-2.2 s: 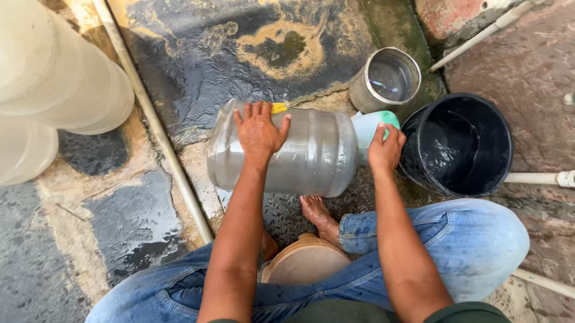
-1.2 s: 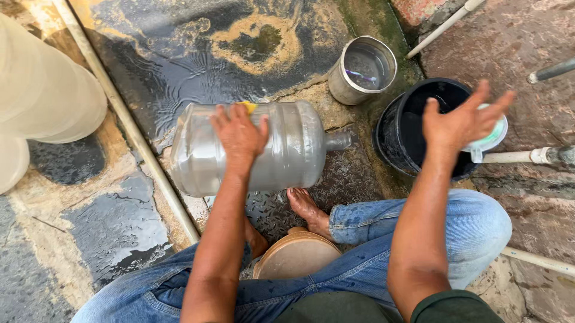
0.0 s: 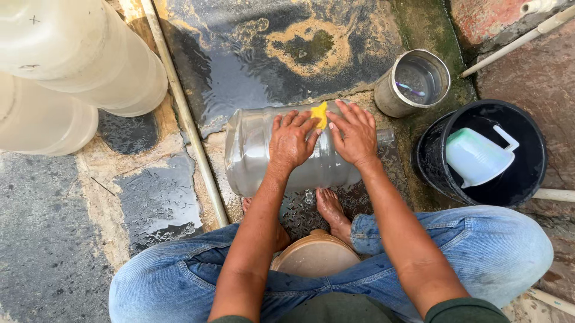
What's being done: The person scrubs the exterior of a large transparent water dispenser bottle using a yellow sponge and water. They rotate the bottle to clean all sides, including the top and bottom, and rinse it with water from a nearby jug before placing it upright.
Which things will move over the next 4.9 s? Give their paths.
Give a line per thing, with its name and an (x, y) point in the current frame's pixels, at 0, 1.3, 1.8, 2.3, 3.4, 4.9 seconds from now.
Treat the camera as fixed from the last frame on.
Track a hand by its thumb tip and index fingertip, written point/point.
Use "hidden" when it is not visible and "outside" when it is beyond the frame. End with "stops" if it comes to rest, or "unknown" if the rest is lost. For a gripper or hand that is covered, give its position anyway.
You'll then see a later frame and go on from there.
yellow sponge: (319, 114) (325, 121) (324, 121) (326, 130) (320, 132) (364, 161)
left hand: (320, 132)/(315, 119) (316, 124)/(309, 115) (310, 117)/(306, 115) (315, 129)/(314, 121) (312, 137)/(310, 132) (301, 130)/(301, 118)
right hand: (333, 127)/(329, 112) (342, 120)/(345, 108) (333, 120)/(337, 109) (330, 125)/(334, 103) (333, 145)/(331, 120) (367, 154)/(365, 151)

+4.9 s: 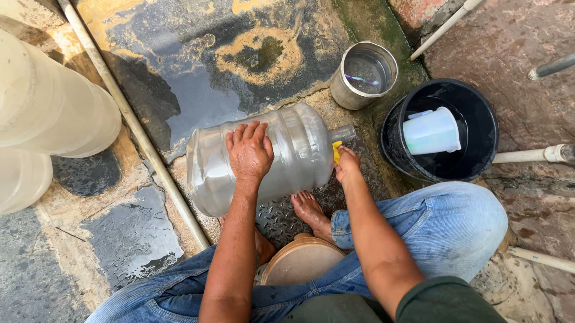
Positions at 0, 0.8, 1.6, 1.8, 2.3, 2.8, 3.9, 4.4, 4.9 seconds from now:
clear water bottle with blue tap: (265, 159) (262, 102) (213, 156) (217, 156) (253, 147) (229, 107) (204, 158) (222, 154) (267, 111)
yellow sponge: (337, 152) (264, 132) (302, 135) (202, 137) (231, 123) (262, 108) (222, 121) (326, 116) (444, 136)
left hand: (265, 133)/(263, 121) (272, 83)/(241, 48) (101, 126)/(77, 125) (100, 133)/(84, 132) (198, 104)/(178, 93) (257, 96)/(233, 69) (75, 134)/(62, 133) (125, 113)/(104, 106) (264, 86)/(242, 65)
right hand: (339, 144)/(336, 143) (249, 157)/(263, 111) (287, 137)/(288, 127) (222, 168)/(227, 131) (277, 100)/(270, 92) (257, 127)/(262, 92) (232, 148)/(232, 121) (336, 117)/(337, 113) (460, 114)/(459, 128)

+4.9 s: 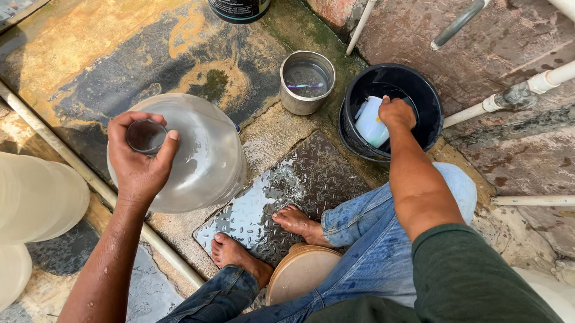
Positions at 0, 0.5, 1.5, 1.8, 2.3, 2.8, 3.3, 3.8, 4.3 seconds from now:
clear water bottle with blue tap: (184, 154) (185, 156) (162, 158) (160, 154) (154, 163) (149, 163) (140, 193) (141, 196) (120, 170)
yellow sponge: (379, 119) hidden hidden (248, 8) (234, 99) (160, 99) (202, 149) (209, 131) hidden
white and green plastic jug: (373, 121) (382, 99) (21, 104) (197, 49) (347, 122) stops
left hand: (172, 134)/(141, 121) (188, 130)/(151, 109) (205, 86)/(179, 76) (191, 85)/(167, 74) (157, 100)/(143, 101) (162, 132)/(145, 124) (52, 214)/(33, 216) (36, 239)/(15, 240) outside
right hand: (385, 96)/(390, 108) (386, 95)/(398, 88) (174, 13)/(150, 15) (267, 20)/(248, 5) (239, 97)/(235, 88) (173, 134)/(165, 106) (206, 161)/(202, 143) (208, 142)/(211, 136) (218, 116)/(223, 127)

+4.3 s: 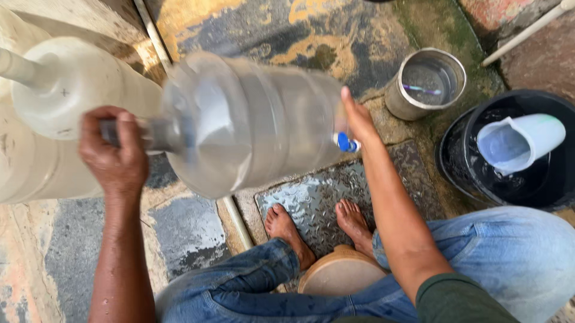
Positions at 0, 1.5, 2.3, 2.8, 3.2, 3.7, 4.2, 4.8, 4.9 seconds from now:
clear water bottle with blue tap: (252, 121) outside (253, 6) outside outside outside outside outside outside
yellow sponge: hidden outside (304, 105) (301, 99) (302, 98) (302, 101) (297, 99) (331, 70) (337, 65)
left hand: (125, 116)/(123, 118) (294, 76)/(286, 65) (305, 74)/(303, 65) (308, 76)/(306, 71) (308, 76)/(304, 68) (307, 75)/(302, 65) (305, 76)/(301, 69) (307, 80)/(305, 83) (308, 80)/(306, 81)
right hand: (344, 98)/(337, 110) outside (296, 85)/(291, 85) (293, 80)/(289, 76) (294, 82)/(291, 79) (297, 83)/(294, 80) (297, 101)/(293, 86) (299, 82)/(297, 85) (300, 81)/(299, 86)

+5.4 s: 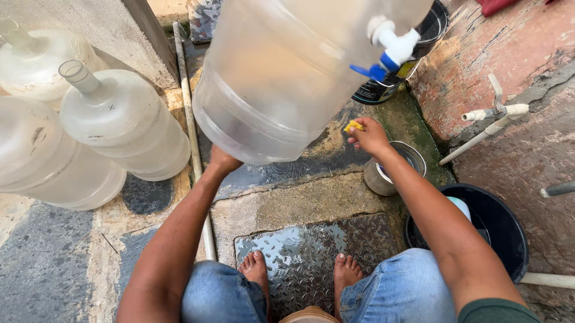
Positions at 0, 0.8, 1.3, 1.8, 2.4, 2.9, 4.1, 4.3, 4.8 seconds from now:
clear water bottle with blue tap: (292, 67) (293, 161) (294, 151) (298, 158) (285, 169) (280, 131) (268, 104) stops
translucent water bottle with X mark: (126, 124) (126, 124) (126, 124) (126, 124) (126, 124) (126, 124) (193, 168) (206, 177) (322, 172)
yellow sponge: (353, 127) (315, 142) (329, 133) (323, 144) (319, 204) (335, 198) (526, 266) (528, 259) (534, 240)
white and green plastic jug: (459, 209) (459, 209) (459, 209) (459, 209) (459, 209) (459, 209) (459, 209) (459, 209) (465, 222)
left hand: (257, 150)/(250, 142) (296, 141)/(311, 116) (313, 118)/(315, 93) (323, 125)/(312, 103) (295, 149)/(290, 125) (296, 94)/(276, 79) unknown
right hand: (352, 131)/(353, 125) (315, 144)/(313, 128) (333, 141)/(334, 125) (321, 147)/(330, 132) (331, 186)/(326, 182) (340, 200)/(346, 189) (523, 233)/(521, 231) (459, 240)/(468, 215) (452, 239)/(459, 224)

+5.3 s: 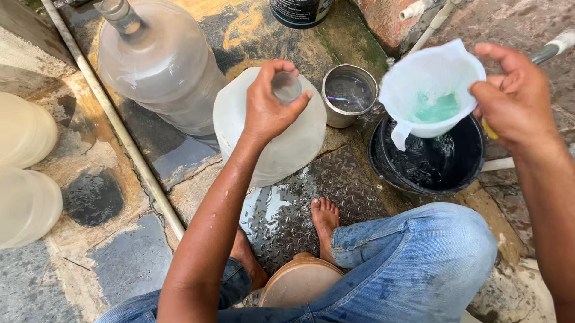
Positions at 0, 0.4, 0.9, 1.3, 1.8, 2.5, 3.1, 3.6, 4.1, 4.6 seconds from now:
translucent water bottle with X mark: (268, 127) (270, 117) (260, 116) (244, 128) (244, 160) (243, 172) (246, 168) (237, 156) (237, 162) (241, 170)
yellow sponge: (490, 129) (421, 125) (351, 120) (304, 117) (286, 127) (266, 138) (252, 145) (204, 140) (188, 143) (249, 150)
white and green plastic jug: (429, 92) (382, 20) (382, 56) (396, 153) stops
left hand: (309, 93)/(289, 67) (337, 73)/(324, 47) (328, 75)/(305, 52) (291, 80)/(263, 67) (230, 152)/(214, 132) (167, 203)/(166, 206) (256, 154)/(241, 139) (217, 142)/(198, 133) (206, 148)/(188, 142) (252, 161)/(238, 143)
right hand: (473, 87)/(477, 54) outside (422, 37)/(410, 19) (300, 101)/(295, 87) (280, 116)/(272, 100) (252, 150)/(250, 130) (287, 135)/(299, 117) (303, 166)/(314, 147) (308, 175)/(319, 159) (297, 133)/(313, 133)

